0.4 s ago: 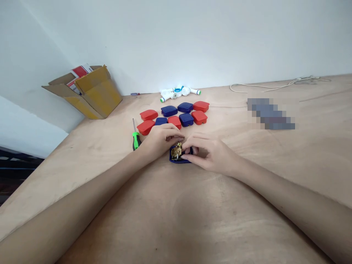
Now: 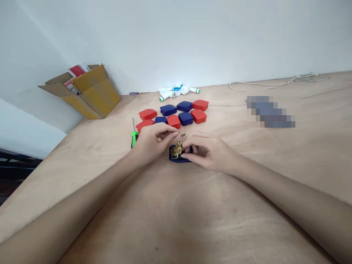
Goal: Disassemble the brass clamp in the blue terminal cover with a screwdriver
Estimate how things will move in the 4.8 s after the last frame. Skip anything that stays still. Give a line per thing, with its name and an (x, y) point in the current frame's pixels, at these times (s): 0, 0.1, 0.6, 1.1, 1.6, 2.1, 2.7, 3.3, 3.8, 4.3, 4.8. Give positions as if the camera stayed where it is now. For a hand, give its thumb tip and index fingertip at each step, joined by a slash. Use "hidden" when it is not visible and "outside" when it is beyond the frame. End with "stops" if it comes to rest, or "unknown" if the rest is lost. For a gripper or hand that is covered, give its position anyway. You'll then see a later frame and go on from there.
small brass clamp plate: hidden hidden hidden hidden hidden hidden hidden (180, 147) (182, 148) (194, 134) (195, 136)
small brass screw: hidden hidden hidden hidden hidden (174, 137) (177, 139) hidden hidden hidden (185, 132)
left hand: (178, 134)/(179, 135) (176, 141)/(178, 137) (180, 154)/(185, 142) (177, 150)/(183, 143) (175, 144)/(182, 143) (171, 139)/(173, 136) (176, 138)/(179, 137) (183, 157)/(186, 143) (184, 158)/(187, 145) (180, 156)/(183, 144) (177, 155)/(181, 142)
right hand: (185, 155)/(184, 153) (185, 154)/(184, 153) (186, 152)/(182, 152) (182, 148)/(181, 154) (178, 151)/(179, 153) (179, 150)/(180, 153) (179, 149)/(181, 154) (184, 148)/(183, 153) (185, 150)/(185, 155) (197, 135)/(196, 139) (199, 138)/(200, 140)

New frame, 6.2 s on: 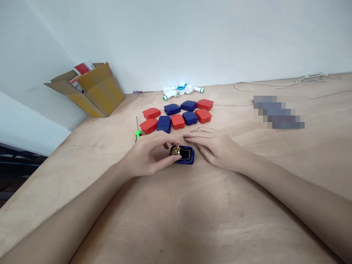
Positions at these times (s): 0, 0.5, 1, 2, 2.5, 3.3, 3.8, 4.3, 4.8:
blue terminal cover with brass clamp: (183, 154) (183, 154) (182, 154) (180, 152) (178, 151) (177, 151) (177, 150) (178, 146) (209, 110)
left hand: (179, 156)/(187, 145) (179, 156)/(186, 144) (179, 156)/(186, 144) (181, 161)/(186, 141) (180, 158)/(185, 140) (174, 158)/(181, 140) (176, 158)/(181, 141) (176, 154)/(180, 137) (173, 147)/(174, 130)
right hand: (199, 143)/(182, 141) (200, 137)/(191, 139) (210, 138)/(202, 143) (192, 157)/(183, 148) (189, 155)/(184, 153) (186, 156)/(182, 152) (187, 156)/(183, 157) (188, 154)/(183, 149) (214, 119)/(214, 114)

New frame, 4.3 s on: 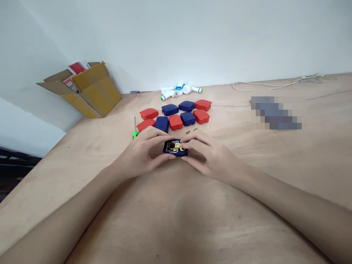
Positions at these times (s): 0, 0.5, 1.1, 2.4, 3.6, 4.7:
blue terminal cover with brass clamp: (175, 148) (207, 111) (218, 116) hidden (215, 118) (215, 118)
red terminal cover with brass clamp: (201, 117) (201, 117) (201, 117) (203, 122) (187, 144) (180, 154)
left hand: (174, 155)/(178, 138) (170, 149)/(172, 131) (170, 152)/(176, 141) (173, 154)/(179, 143) (178, 158)/(179, 133) (177, 160)/(185, 143)
right hand: (186, 156)/(181, 151) (212, 120)/(212, 115) (217, 123)/(224, 119) (203, 131)/(197, 115) (192, 129)/(183, 139) (194, 158)/(185, 147)

